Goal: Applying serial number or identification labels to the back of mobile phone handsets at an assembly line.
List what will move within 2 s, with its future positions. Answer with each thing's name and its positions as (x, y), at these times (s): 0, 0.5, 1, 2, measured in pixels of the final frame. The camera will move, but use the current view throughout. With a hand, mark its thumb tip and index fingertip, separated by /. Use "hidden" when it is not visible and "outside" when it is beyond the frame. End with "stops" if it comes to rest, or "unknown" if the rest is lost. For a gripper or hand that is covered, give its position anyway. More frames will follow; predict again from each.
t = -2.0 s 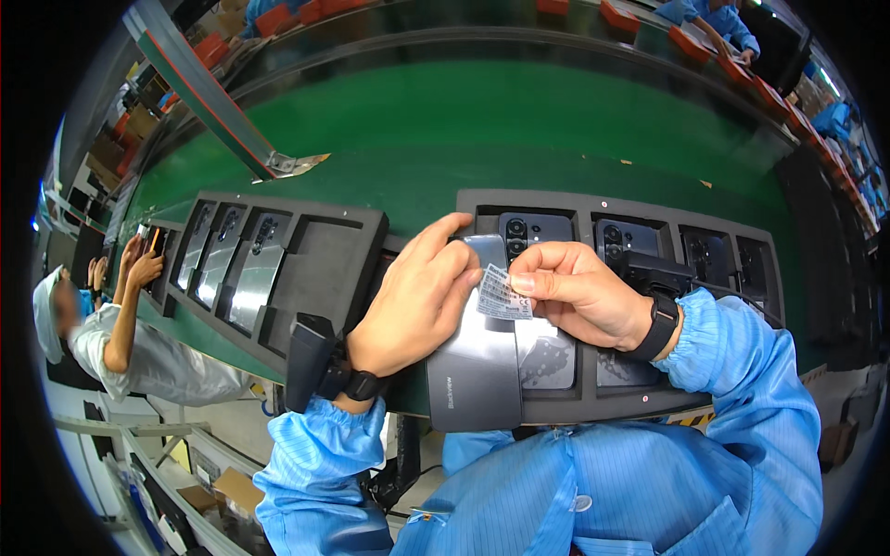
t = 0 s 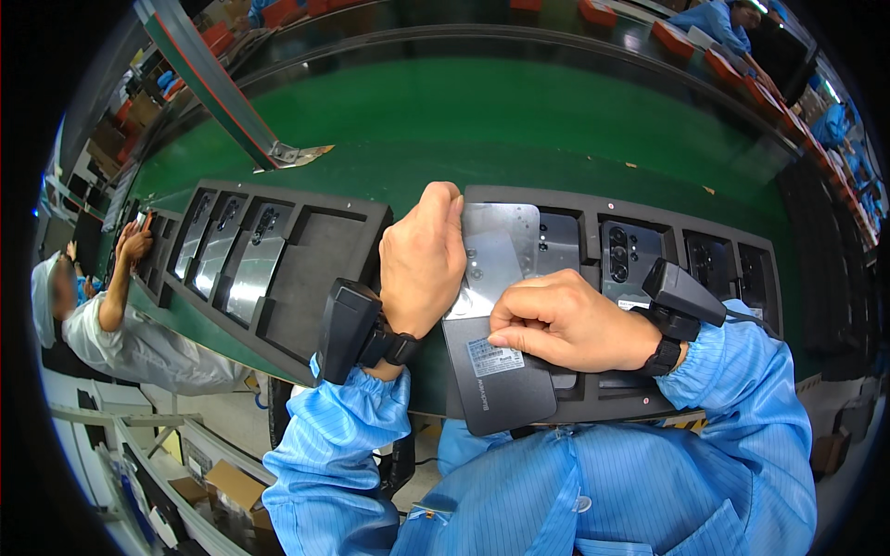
right hand: (500, 339)/(505, 329) (501, 340)/(508, 331) (500, 340)/(510, 331) (527, 232)/(530, 237)

